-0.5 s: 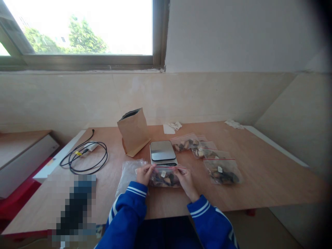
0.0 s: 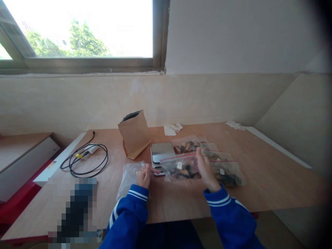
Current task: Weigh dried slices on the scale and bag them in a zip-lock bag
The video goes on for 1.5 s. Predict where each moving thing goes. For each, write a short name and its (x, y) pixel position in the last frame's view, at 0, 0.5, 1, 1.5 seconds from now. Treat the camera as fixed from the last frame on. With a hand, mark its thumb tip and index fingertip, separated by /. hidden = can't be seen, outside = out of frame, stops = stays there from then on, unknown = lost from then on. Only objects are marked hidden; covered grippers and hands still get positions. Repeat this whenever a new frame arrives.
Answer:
clear zip-lock bag of dried slices: (180, 166) (190, 155) (189, 156) (192, 152)
brown kraft paper pouch: (135, 135) (135, 135) (136, 134) (143, 142)
left hand: (149, 165)/(156, 176) (138, 154)/(126, 148) (137, 151)/(126, 142) (133, 156)/(132, 149)

